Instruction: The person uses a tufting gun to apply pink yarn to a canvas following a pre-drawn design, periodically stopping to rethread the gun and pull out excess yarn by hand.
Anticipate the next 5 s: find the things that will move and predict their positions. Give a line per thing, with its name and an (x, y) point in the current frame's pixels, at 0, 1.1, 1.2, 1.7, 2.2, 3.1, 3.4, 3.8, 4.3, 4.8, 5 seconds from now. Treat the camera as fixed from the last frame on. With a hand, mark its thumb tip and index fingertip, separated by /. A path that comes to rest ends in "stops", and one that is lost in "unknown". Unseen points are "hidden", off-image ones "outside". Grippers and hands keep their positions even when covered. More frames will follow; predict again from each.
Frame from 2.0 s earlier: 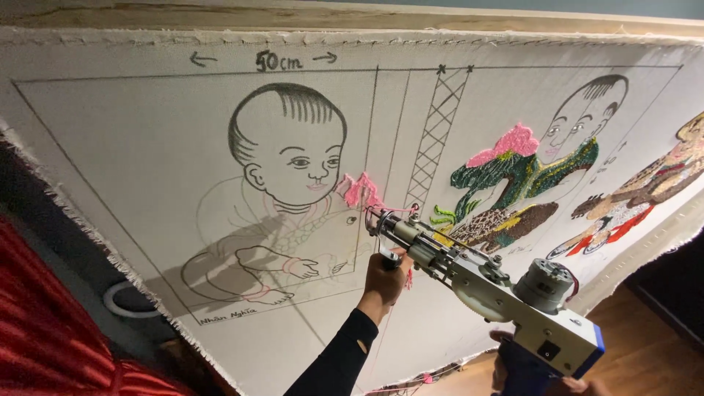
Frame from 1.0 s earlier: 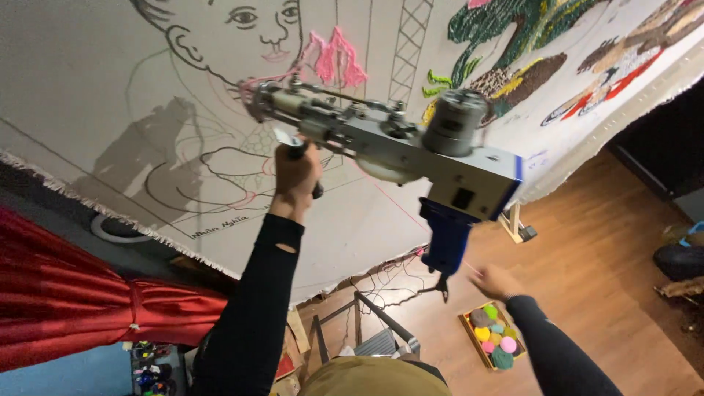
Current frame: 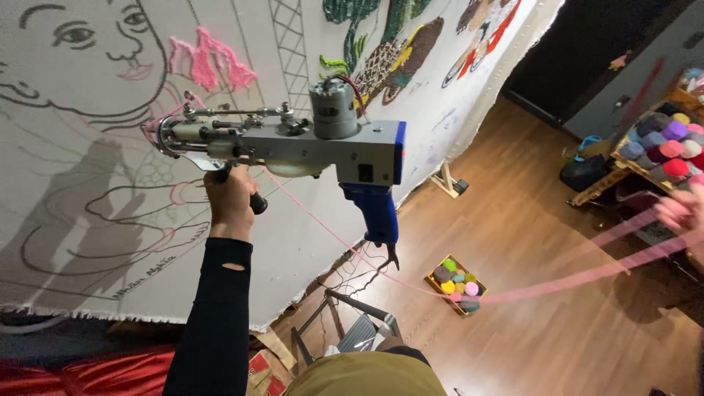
tufting gun: (299, 148) (366, 147) (367, 147) (362, 138) (368, 142) (385, 144) (388, 143) (389, 144) (381, 151) (363, 165) (330, 177)
pink yarn strand: (484, 299) (354, 201) (354, 201) (354, 201) (354, 201) (264, 216) (272, 212) (280, 222) stops
left hand: (242, 157)/(241, 173) (288, 158)/(286, 159) (292, 159)/(285, 157) (288, 149)/(289, 150) (293, 136)/(293, 140) (222, 87)/(235, 89) (229, 99)/(234, 100) (249, 148)/(254, 151) (264, 225)/(248, 218) (297, 198)/(281, 176) (272, 191)/(275, 203)
right hand: (694, 187)/(684, 196) (420, 196)/(404, 185) (413, 181)/(399, 184) (391, 169)/(384, 179) (385, 180)/(381, 181) (404, 183)/(397, 182) (405, 184)/(399, 183) (406, 185)/(401, 185) (407, 191)/(401, 190) (403, 195)/(388, 196) (381, 196)/(363, 198)

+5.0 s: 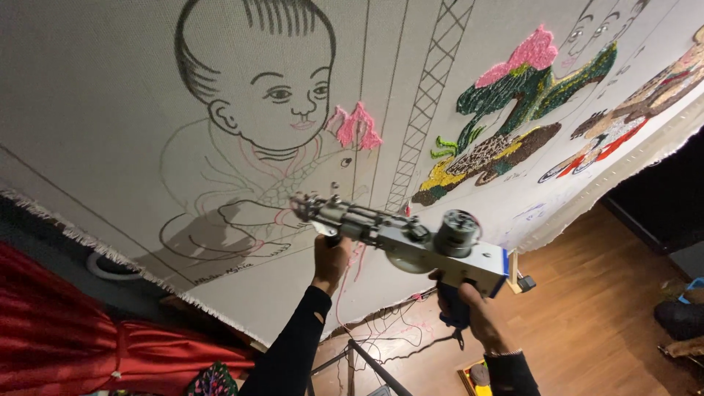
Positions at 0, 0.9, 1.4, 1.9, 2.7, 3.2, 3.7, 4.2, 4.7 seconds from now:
tufting gun: (412, 244) (333, 321) (313, 352) (311, 349) (378, 390) (368, 373) (368, 372) (373, 382) (417, 387)
pink yarn strand: (348, 275) (348, 275) (348, 275) (360, 259) (432, 341) (447, 364) (467, 362) outside outside
left hand: (353, 237)/(352, 248) (283, 294)/(276, 289) (300, 302)/(298, 316) (336, 285)/(333, 299) (409, 313)/(409, 324) (419, 304)/(414, 315) (404, 297)/(393, 307) (425, 320)/(419, 331) (467, 335)/(465, 344)
right hand: (463, 285)/(440, 277) (390, 296)/(384, 286) (381, 251)/(386, 251) (377, 243)/(380, 248) (428, 317)/(430, 320) (440, 338)/(431, 310) (505, 360)/(516, 362) (591, 385)/(601, 365) (473, 362)/(471, 362)

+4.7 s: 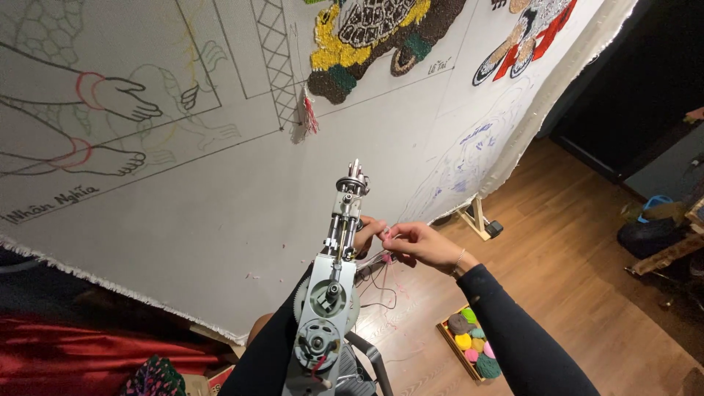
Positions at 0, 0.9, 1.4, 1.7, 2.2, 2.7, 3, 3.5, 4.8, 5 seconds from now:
tufting gun: (328, 297) (329, 338) (332, 354) (333, 358) (336, 347) (338, 347) (339, 346) (342, 345) (298, 292) (289, 268)
pink yarn strand: (387, 236) (394, 230) (403, 225) (419, 223) (391, 260) (344, 256) (341, 256) (342, 250) (309, 260) (297, 250)
left hand: (384, 224)/(384, 237) (363, 247)/(360, 264) (352, 262)/(350, 278) (348, 262)/(346, 279) (349, 254)/(353, 250) (351, 252)/(356, 254) (352, 254)/(355, 255) (342, 251)/(346, 262) (315, 242)/(317, 236) (299, 235)/(306, 232)
right hand: (386, 244)/(387, 249) (438, 201)/(432, 200) (476, 160)/(474, 151) (517, 152)/(518, 140) (488, 164)/(483, 150) (358, 251)/(350, 252) (351, 252)/(344, 232) (340, 253)/(337, 236) (325, 169)/(325, 172) (318, 81)/(322, 82)

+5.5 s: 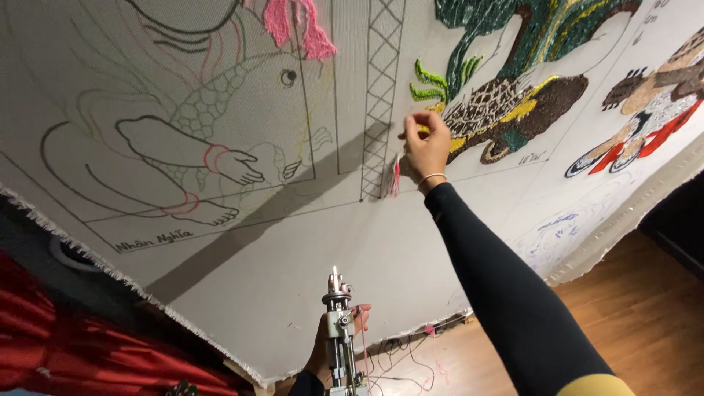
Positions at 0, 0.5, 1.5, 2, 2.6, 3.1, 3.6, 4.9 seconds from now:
tufting gun: (344, 358) outside outside outside outside outside outside outside
pink yarn strand: (365, 346) (386, 355) (390, 365) (383, 380) (381, 368) (386, 385) (390, 376) (403, 345)
wire needle threader with tassel: (395, 176) (391, 289) (381, 310) (359, 326) (342, 354) (349, 304) (360, 311) (362, 374)
left hand: (363, 315)/(367, 314) (392, 333)/(394, 336) (394, 341)/(406, 333) (383, 345)/(393, 339) (360, 337)/(385, 337) (386, 345)/(394, 350) (393, 363)/(399, 353) (412, 371)/(419, 358)
right hand: (406, 118)/(408, 121) (387, 274)/(395, 275) (384, 306)/(376, 296) (367, 331)/(364, 321) (400, 324)/(396, 313) (401, 381)/(400, 368) (401, 386)/(407, 380) (392, 334)/(375, 324)

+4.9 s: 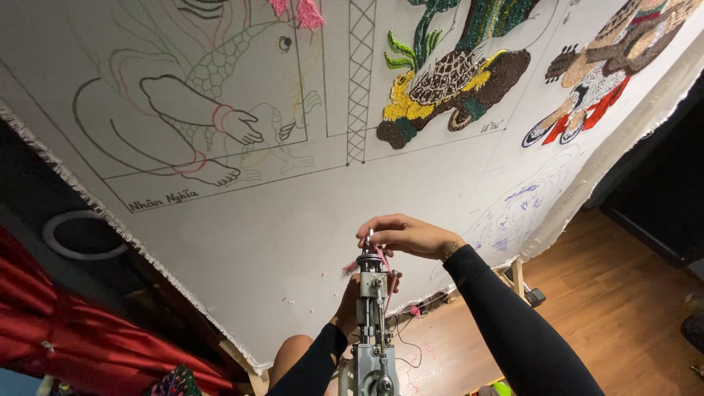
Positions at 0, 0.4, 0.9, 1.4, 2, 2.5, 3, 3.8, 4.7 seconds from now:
tufting gun: (372, 352) (381, 355) (377, 354) (379, 348) (368, 340) (329, 312) (297, 274) (330, 289) (412, 253)
pink yarn strand: (385, 266) (393, 263) (408, 256) (399, 289) (386, 267) (345, 286) (317, 269) (342, 261) (438, 213)
wire needle threader with tassel: (352, 266) (373, 249) (442, 269) (420, 310) (414, 306) (413, 218) (381, 155) (376, 166) (376, 166)
left hand: (393, 284)/(398, 276) (401, 288)/(403, 282) (398, 282)/(401, 274) (403, 277)/(403, 265) (387, 273)/(387, 277) (338, 259)/(339, 274) (304, 248)/(306, 253) (322, 243)/(334, 248) (349, 241)/(332, 246)
right hand: (375, 240)/(361, 237) (388, 246)/(378, 247) (461, 273)/(463, 272) (416, 277)/(413, 282) (405, 244)/(400, 249) (416, 163)/(415, 163) (388, 100)/(388, 102) (345, 215)/(333, 214) (522, 224)/(514, 234)

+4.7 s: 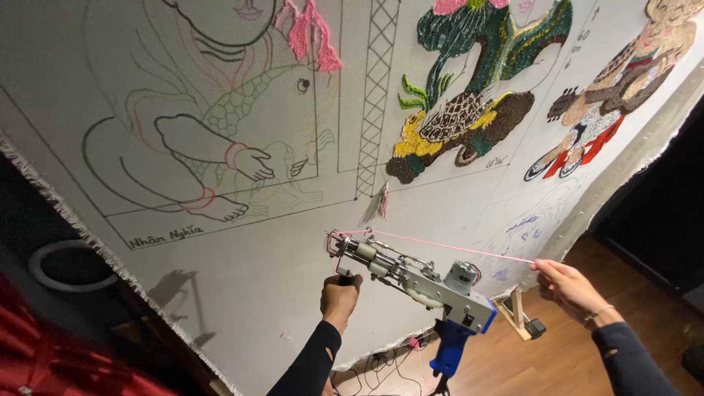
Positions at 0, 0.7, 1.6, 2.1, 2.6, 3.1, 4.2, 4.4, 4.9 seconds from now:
tufting gun: (427, 290) (431, 290) (418, 269) (426, 205) (434, 141) (452, 118) (439, 108) stops
pink yarn strand: (451, 247) (489, 262) (382, 226) (339, 165) (340, 112) (351, 196) (346, 205) (343, 205) (338, 204)
left hand: (362, 277)/(343, 281) (359, 279)/(355, 295) (368, 248)/(364, 259) (357, 199)/(361, 210) (355, 151)/(357, 155) (366, 124)/(370, 137) (369, 114)/(369, 128) (367, 113)/(369, 122) (365, 113)/(367, 121)
right hand: (540, 262)/(531, 272) (605, 289)/(596, 296) (463, 265)/(457, 263) (492, 225)/(482, 215) (494, 148)/(462, 168) (497, 123)/(467, 151) (474, 109)/(450, 137) (470, 108)/(447, 136) (464, 105)/(444, 133)

